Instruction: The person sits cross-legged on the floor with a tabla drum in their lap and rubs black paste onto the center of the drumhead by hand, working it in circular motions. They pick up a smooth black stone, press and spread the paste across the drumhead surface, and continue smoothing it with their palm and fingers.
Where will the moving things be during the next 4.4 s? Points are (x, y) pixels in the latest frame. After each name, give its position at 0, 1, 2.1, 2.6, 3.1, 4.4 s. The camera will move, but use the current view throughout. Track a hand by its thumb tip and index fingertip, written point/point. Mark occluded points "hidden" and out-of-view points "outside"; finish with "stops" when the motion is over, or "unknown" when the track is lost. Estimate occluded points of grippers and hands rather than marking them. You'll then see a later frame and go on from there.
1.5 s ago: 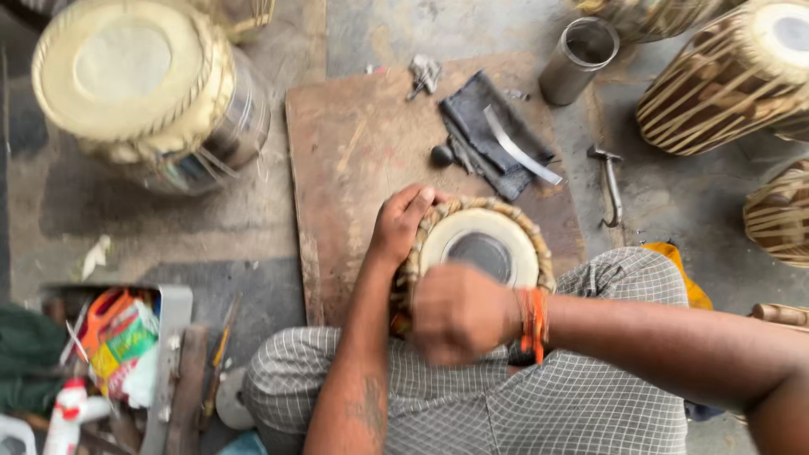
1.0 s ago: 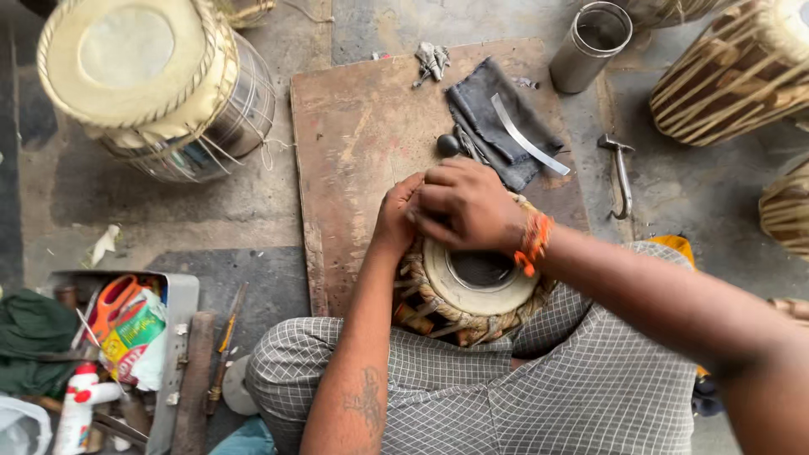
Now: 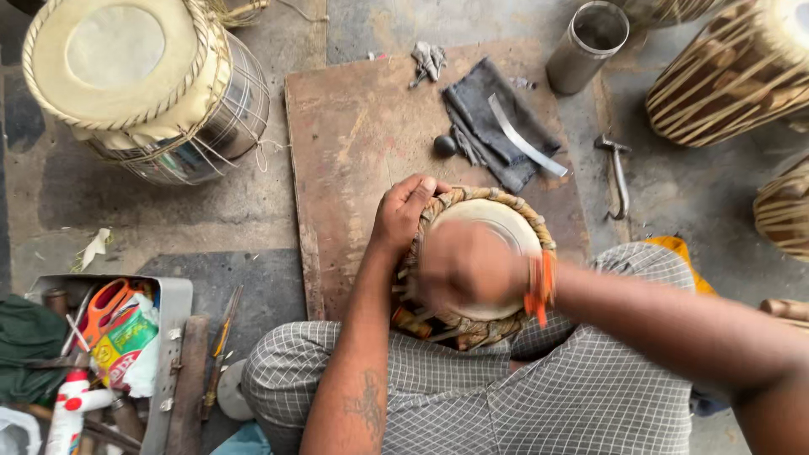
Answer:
right hand: (422, 290)/(433, 278) (435, 326)/(443, 311) (434, 304)/(444, 287) (435, 254)/(457, 245) (456, 267)/(472, 254) (434, 236)/(453, 230)

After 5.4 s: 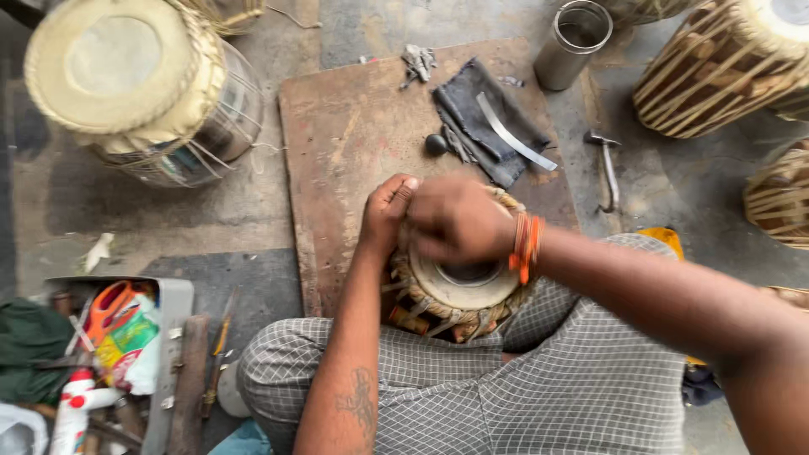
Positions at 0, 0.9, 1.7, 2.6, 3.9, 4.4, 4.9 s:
right hand: (417, 255)/(417, 239) (446, 240)/(451, 230) (452, 265)/(469, 255) (448, 295)/(457, 278) (427, 291)/(436, 279) (421, 275)/(429, 265) (418, 300)/(426, 287)

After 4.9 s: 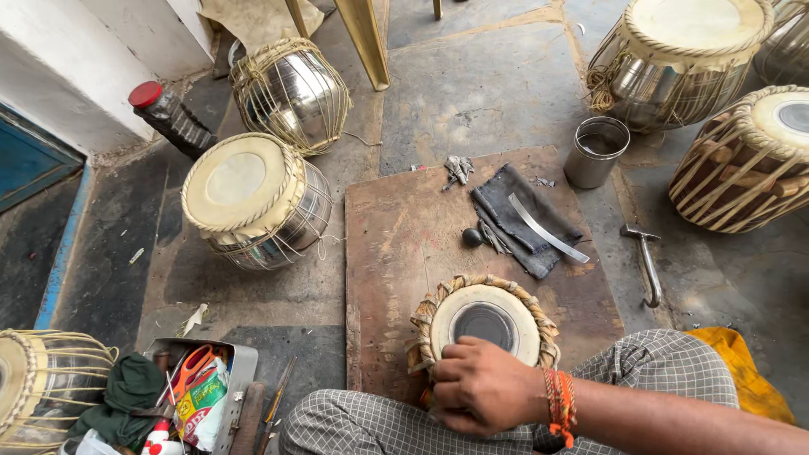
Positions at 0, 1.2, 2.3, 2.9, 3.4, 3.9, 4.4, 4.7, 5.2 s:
left hand: (394, 435)/(399, 434) (472, 277)/(484, 273) stops
right hand: (447, 384)/(456, 371) (464, 359)/(470, 347) (470, 368)/(478, 356) (475, 346)/(489, 338) (471, 372)/(484, 361) (471, 357)/(485, 348) (467, 348)/(486, 337) (474, 343)/(492, 334) (473, 403)/(489, 380)

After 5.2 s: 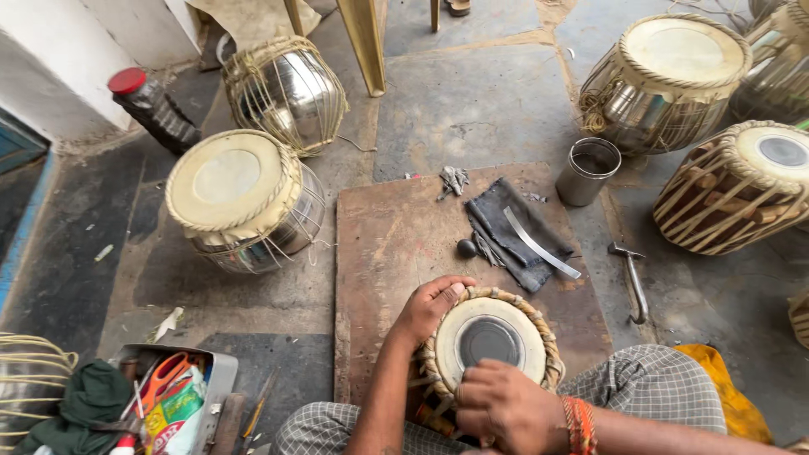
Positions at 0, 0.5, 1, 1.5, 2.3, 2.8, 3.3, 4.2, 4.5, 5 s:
right hand: (470, 418)/(486, 394) (470, 360)/(488, 352) (474, 397)/(483, 384) (449, 413)/(461, 398) (468, 361)/(484, 350) (491, 379)/(497, 365) (477, 362)/(497, 357) (477, 388)/(500, 378) (479, 372)/(501, 362) (469, 388)/(490, 381)

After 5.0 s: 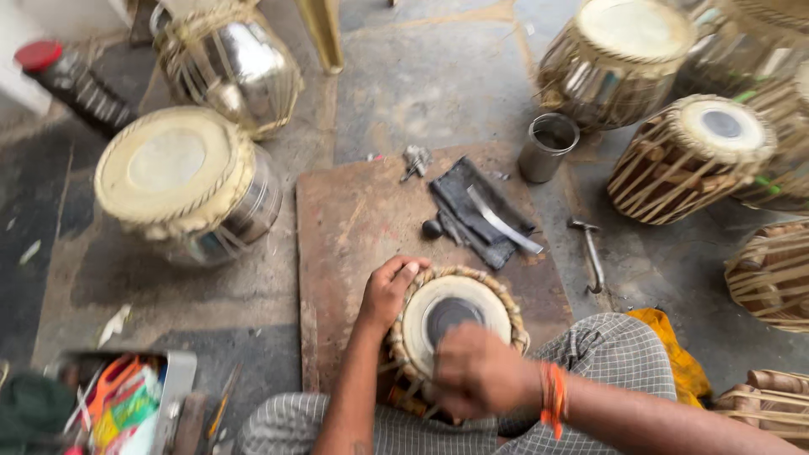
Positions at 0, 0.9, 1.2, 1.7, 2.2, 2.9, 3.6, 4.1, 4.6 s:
left hand: (412, 265)/(424, 267) (415, 268)/(419, 277) (415, 268)/(419, 276) (414, 272)/(417, 280) (407, 264)/(410, 276) (431, 272)/(440, 276) (429, 269)/(432, 275) (427, 270)/(429, 276) (418, 270)/(429, 278)
right hand: (438, 368)/(459, 359) (442, 332)/(467, 325) (437, 345)/(467, 336) (431, 383)/(462, 367) (444, 351)/(455, 338) (455, 367)/(472, 362) (446, 360)/(468, 342) (442, 351)/(440, 329) (407, 396)/(409, 376)

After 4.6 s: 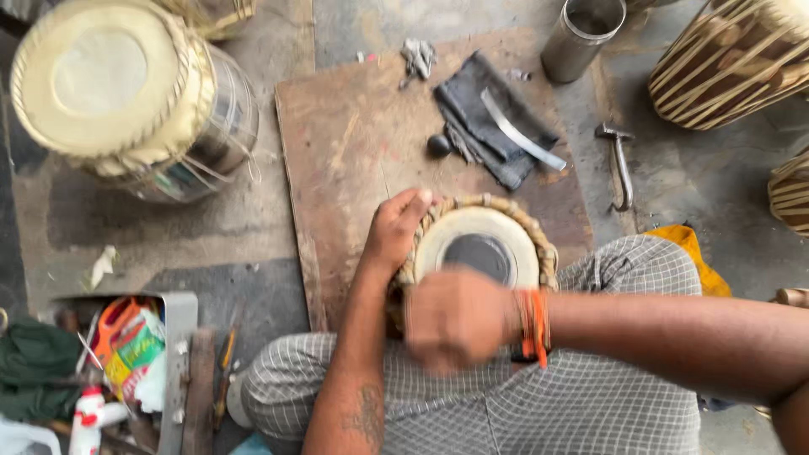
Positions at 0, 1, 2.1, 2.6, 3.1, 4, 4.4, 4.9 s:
smooth oval black stone: hidden (562, 220) (568, 209) (569, 206) (623, 277) (417, 403) (408, 339) (380, 280)
left hand: (424, 194)/(436, 201) (421, 265)/(411, 233) (556, 348)/(506, 281) (560, 365)/(512, 300) (557, 398)/(512, 349) (416, 374)/(422, 369) (406, 300)/(409, 296) (416, 263)/(387, 235)
right hand: (418, 332)/(420, 313) (563, 162)/(562, 180) (558, 168)/(562, 192) (567, 162)/(567, 187) (620, 251)/(589, 273) (529, 337)/(503, 248) (526, 330)/(504, 254) (509, 316)/(483, 262)

